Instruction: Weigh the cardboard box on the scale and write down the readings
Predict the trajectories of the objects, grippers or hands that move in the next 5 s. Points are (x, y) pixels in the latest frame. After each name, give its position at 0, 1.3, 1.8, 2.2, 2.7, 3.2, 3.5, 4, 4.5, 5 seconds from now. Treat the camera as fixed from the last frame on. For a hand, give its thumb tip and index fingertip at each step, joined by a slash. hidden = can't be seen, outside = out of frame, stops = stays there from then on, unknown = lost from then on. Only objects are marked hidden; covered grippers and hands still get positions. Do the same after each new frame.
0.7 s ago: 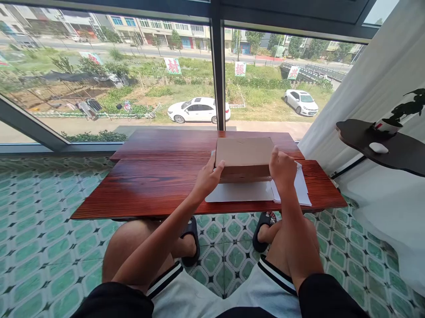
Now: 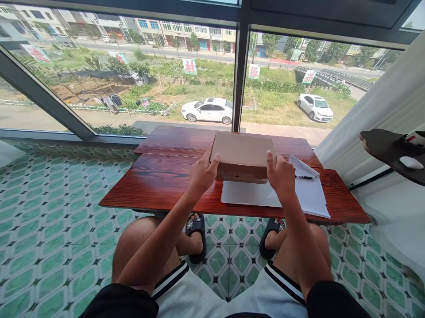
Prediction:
brown cardboard box: (242, 155) (204, 155) (206, 157) (205, 158) (202, 158) (197, 163) (196, 164) (193, 165) stops
left hand: (217, 154)/(215, 144) (169, 142)/(173, 137) (172, 143)/(175, 141) (171, 144)/(176, 144) (169, 146)/(170, 146) (168, 149)/(165, 153) (166, 151)/(164, 156) (166, 152)/(163, 158) (168, 145)/(163, 138) (225, 173)/(234, 172)
right hand: (269, 153)/(269, 163) (221, 176)/(223, 163) (221, 177)/(223, 165) (221, 177)/(223, 165) (219, 179)/(222, 163) (216, 181)/(220, 161) (215, 182)/(218, 161) (214, 184)/(218, 163) (229, 179)/(223, 168) (259, 176)/(250, 176)

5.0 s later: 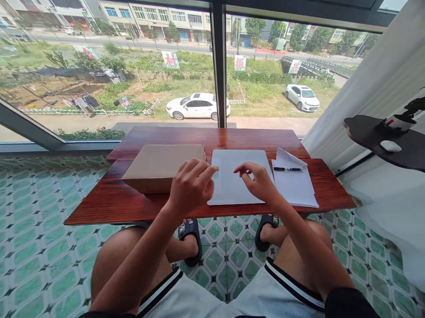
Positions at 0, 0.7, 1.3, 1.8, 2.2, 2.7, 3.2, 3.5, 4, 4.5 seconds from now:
black pen: (288, 170) (288, 170) (288, 170) (287, 168) (288, 167) (313, 169) stops
left hand: (206, 175)/(216, 173) (256, 213)/(255, 218) (298, 216)/(305, 213) (295, 213)/(303, 211) (294, 216)/(302, 214) stops
right hand: (244, 173)/(234, 175) (278, 166)/(268, 168) (299, 167)/(296, 163) (293, 171)/(292, 167) (294, 168)/(294, 168) (307, 161)/(312, 164) (299, 162)/(298, 170) (295, 164)/(298, 172) stops

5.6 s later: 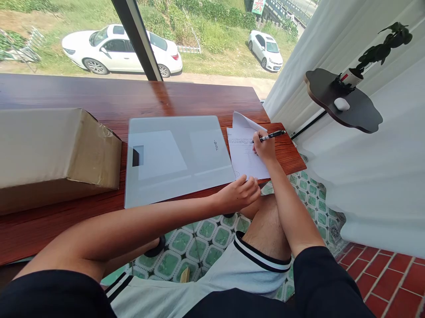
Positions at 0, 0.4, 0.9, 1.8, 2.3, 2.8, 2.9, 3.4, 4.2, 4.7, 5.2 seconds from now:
black pen: (269, 137) (274, 141) (251, 136) (241, 132) (246, 134) stops
left hand: (252, 194)/(257, 187) (252, 194)/(257, 187) (252, 194)/(257, 187) (250, 196)/(255, 189) (242, 202)/(252, 195) (174, 184)/(194, 174) (140, 178)/(163, 168) outside unknown
right hand: (255, 133)/(256, 142) (260, 130)/(260, 138) (254, 131)/(255, 128) (252, 137)/(253, 134) (250, 122)/(246, 125) (224, 128)/(220, 131) (221, 129)/(218, 132) (214, 133)/(210, 133) (136, 154)/(129, 147) (76, 188)/(61, 144) (60, 189)/(55, 147)

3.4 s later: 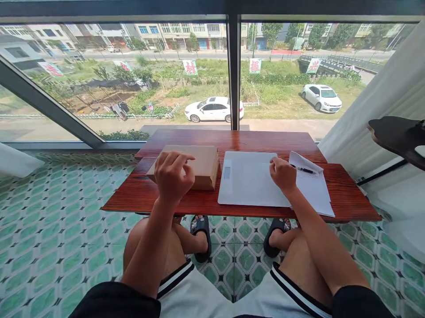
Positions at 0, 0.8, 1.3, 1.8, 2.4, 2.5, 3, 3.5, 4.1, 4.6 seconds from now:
brown cardboard box: (187, 166) (187, 166) (187, 166) (187, 166) (186, 165) (186, 165) (184, 163) (183, 155) (204, 151) (228, 153)
left hand: (183, 163)/(194, 161) (144, 162)/(154, 158) (155, 162)/(154, 152) (161, 163)/(157, 156) (163, 164)/(159, 159) (162, 164)/(159, 159) (158, 161)/(153, 155) (157, 158)/(148, 146) (176, 162)/(173, 147) (197, 164)/(198, 154)
right hand: (275, 164)/(271, 164) (236, 170)/(232, 165) (213, 180)/(213, 160) (207, 179)/(208, 161) (207, 180)/(206, 165) (207, 180)/(206, 165) (207, 180)/(206, 165) (212, 172)/(211, 158) (238, 160)/(235, 153) (261, 159)/(254, 146)

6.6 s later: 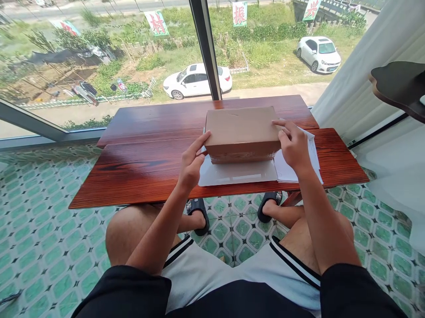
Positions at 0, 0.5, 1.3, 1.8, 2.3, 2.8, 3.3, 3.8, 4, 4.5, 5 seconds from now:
left hand: (205, 156)/(210, 133) (207, 156)/(210, 134) (192, 175)/(200, 134) (203, 199)/(206, 158) (213, 176)/(202, 169) (210, 186)/(186, 188) (212, 191)/(191, 211) (191, 176)/(184, 182) (189, 181)/(190, 187) (210, 193)/(200, 198) (208, 193)/(207, 196)
right hand: (281, 133)/(271, 124) (281, 132)/(276, 119) (222, 145)/(210, 126) (193, 182)/(171, 145) (215, 203)/(229, 188) (215, 185)/(224, 176) (211, 210)/(233, 202) (210, 198)/(226, 197) (211, 198)/(227, 194) (219, 199)/(225, 199) (223, 198)/(226, 202)

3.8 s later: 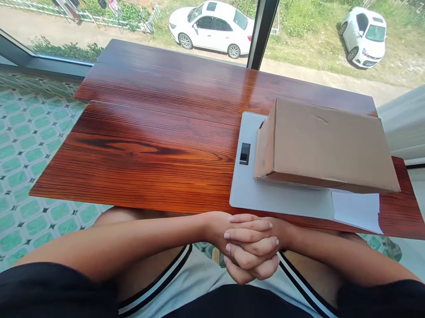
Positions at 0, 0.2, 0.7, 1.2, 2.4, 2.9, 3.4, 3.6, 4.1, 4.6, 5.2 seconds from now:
left hand: (236, 204)/(214, 198) (231, 210)/(220, 203) (240, 211)/(224, 213) (238, 211)/(232, 210) (231, 217)/(220, 222) (231, 217)/(220, 223) (232, 218)/(219, 223) (230, 217)/(221, 223) (229, 220)/(220, 230) (229, 219)/(220, 227) (229, 218)/(222, 224)
right hand: (241, 220)/(279, 242) (242, 221)/(272, 228) (256, 228)/(261, 227) (258, 224)/(258, 227) (258, 221)/(279, 230) (258, 223)/(282, 233) (252, 217)/(282, 231) (254, 221)/(281, 233) (263, 228)/(280, 235) (264, 225)/(285, 233) (252, 224)/(279, 234)

